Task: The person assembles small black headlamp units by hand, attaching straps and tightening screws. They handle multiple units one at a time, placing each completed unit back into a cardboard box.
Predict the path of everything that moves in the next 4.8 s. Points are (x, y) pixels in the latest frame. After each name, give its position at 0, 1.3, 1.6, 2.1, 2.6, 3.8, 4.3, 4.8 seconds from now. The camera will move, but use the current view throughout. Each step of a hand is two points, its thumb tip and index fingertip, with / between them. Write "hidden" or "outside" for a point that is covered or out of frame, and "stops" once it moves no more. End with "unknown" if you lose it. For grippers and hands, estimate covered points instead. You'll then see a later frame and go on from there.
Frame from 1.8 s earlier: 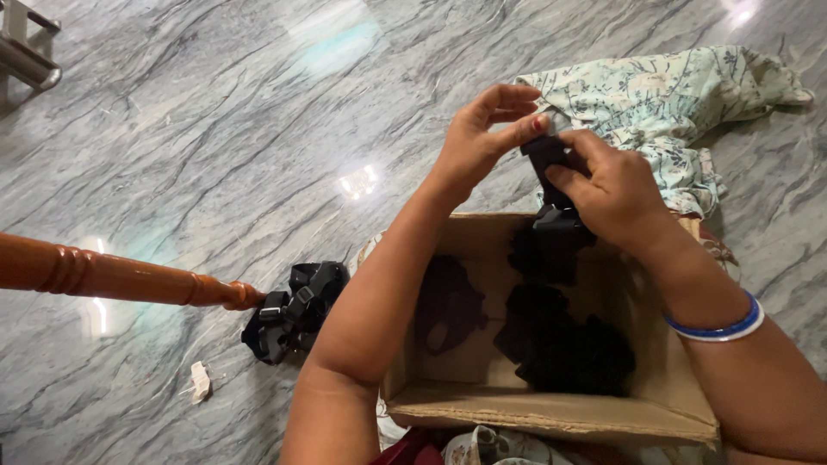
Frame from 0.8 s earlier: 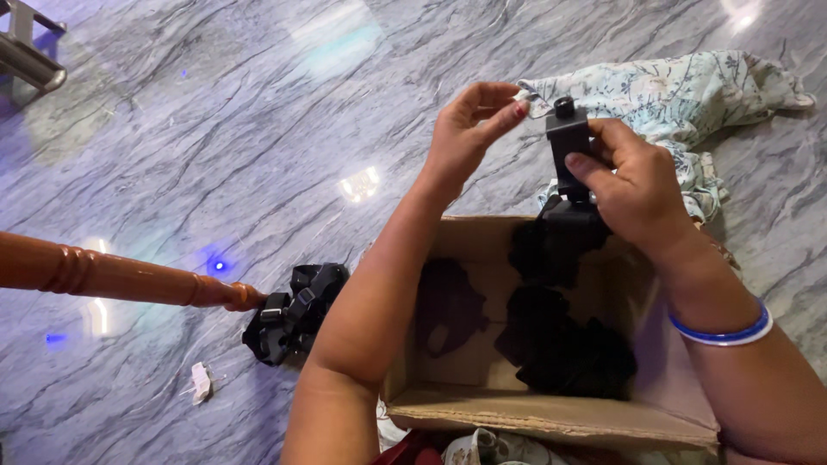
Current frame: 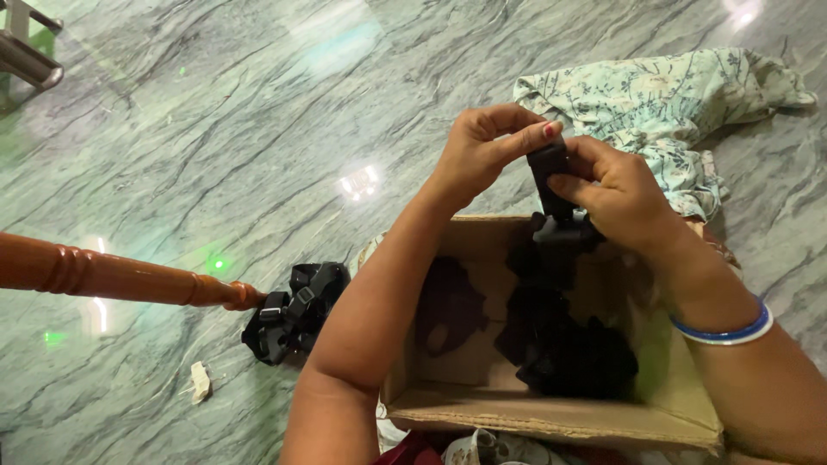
black head strap with clamp mount: (556, 213) (459, 335) stops
black head strap with mounting plate: hidden hidden hidden hidden (533, 255) (533, 110) (541, 127) (552, 150)
left hand: (549, 132)/(550, 133) (551, 142)/(551, 146) (570, 186)/(566, 173) (561, 185)/(557, 171) (559, 154)/(575, 169) (511, 97)/(523, 79) (507, 98)/(533, 97) (533, 116)/(552, 141)
right hand: (551, 178)/(545, 158) (506, 333)/(479, 302) (534, 313)/(522, 309) (548, 325)/(528, 322) (552, 217)/(523, 206) (565, 155)/(575, 109) (567, 159)/(566, 139) (563, 180)/(555, 175)

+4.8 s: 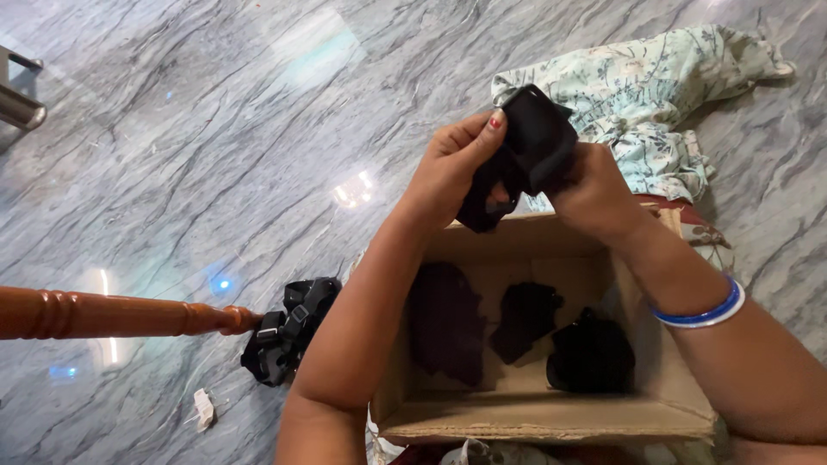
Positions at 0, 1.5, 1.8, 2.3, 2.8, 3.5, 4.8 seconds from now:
black head strap with mounting plate: (522, 149) (550, 126) (536, 122) (523, 133) (538, 135) (546, 152) (514, 213)
left hand: (496, 118)/(519, 141) (554, 172)/(538, 117) (554, 182)/(547, 123) (500, 113)/(502, 69) (490, 114)/(487, 84) (546, 182)/(524, 151) (502, 179)/(536, 151)
right hand: (538, 177)/(531, 173) (571, 107)/(550, 108) (552, 128)/(557, 96) (602, 81)/(558, 88) (593, 106)/(574, 98) (560, 129)/(558, 101) (591, 200)/(556, 175)

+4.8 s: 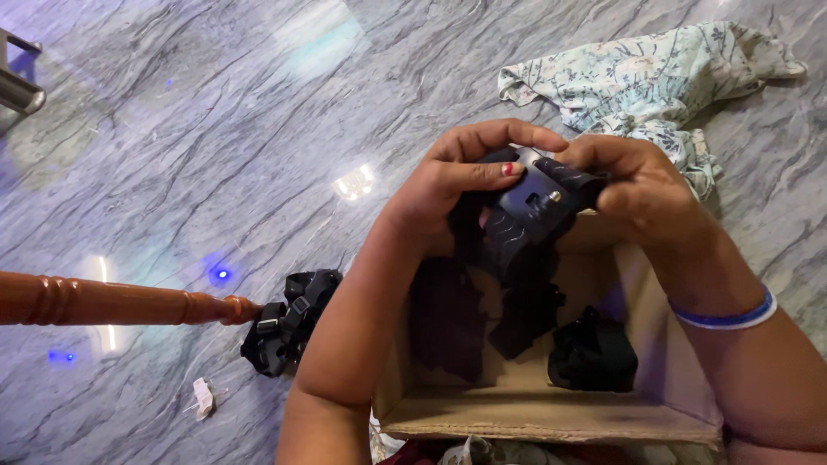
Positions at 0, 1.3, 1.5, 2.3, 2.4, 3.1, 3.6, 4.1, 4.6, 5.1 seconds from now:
black head strap with mounting plate: (523, 209) (502, 142) (497, 122) (531, 127) (535, 130) (534, 132) (536, 136) (546, 139) (593, 126) (494, 149)
left hand: (514, 174)/(549, 145) (483, 103)/(493, 86) (467, 91)/(483, 60) (526, 136)/(525, 59) (531, 150)/(536, 64) (528, 143)/(535, 67) (542, 139)/(530, 64) (541, 126)/(538, 84) (546, 180)/(548, 137) (494, 103)/(498, 103)
right hand: (604, 197)/(568, 171) (586, 176)/(571, 147) (508, 189)/(510, 146) (557, 98)/(566, 78) (558, 100)/(568, 81) (559, 109)/(561, 102) (555, 101)/(570, 83) (573, 84)/(585, 88) (581, 114)/(590, 100) (594, 81)/(593, 75)

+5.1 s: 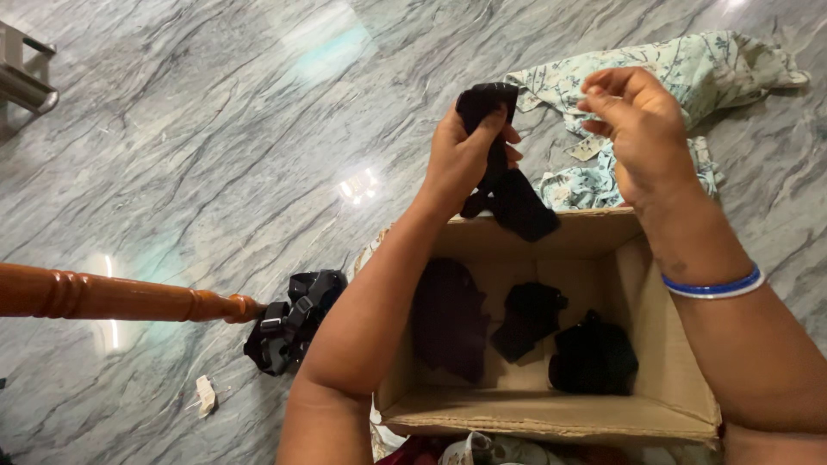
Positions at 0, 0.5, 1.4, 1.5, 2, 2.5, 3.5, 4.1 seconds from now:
black head strap with mounting plate: (498, 155) (466, 135) (526, 130) (526, 133) (509, 125) (509, 128) (496, 123) (549, 166)
left hand: (498, 111)/(501, 111) (454, 91)/(474, 112) (513, 120)/(511, 116) (503, 112)/(506, 112) (509, 120)/(501, 86) (508, 119)/(500, 84) (493, 113)/(482, 82) (543, 173)/(549, 135)
right hand: (594, 91)/(593, 85) (484, 216)/(496, 190) (575, 107)/(574, 102) (573, 107)/(574, 98) (509, 158)/(527, 155) (512, 167)/(533, 165) (495, 182)/(510, 174) (554, 108)/(569, 116)

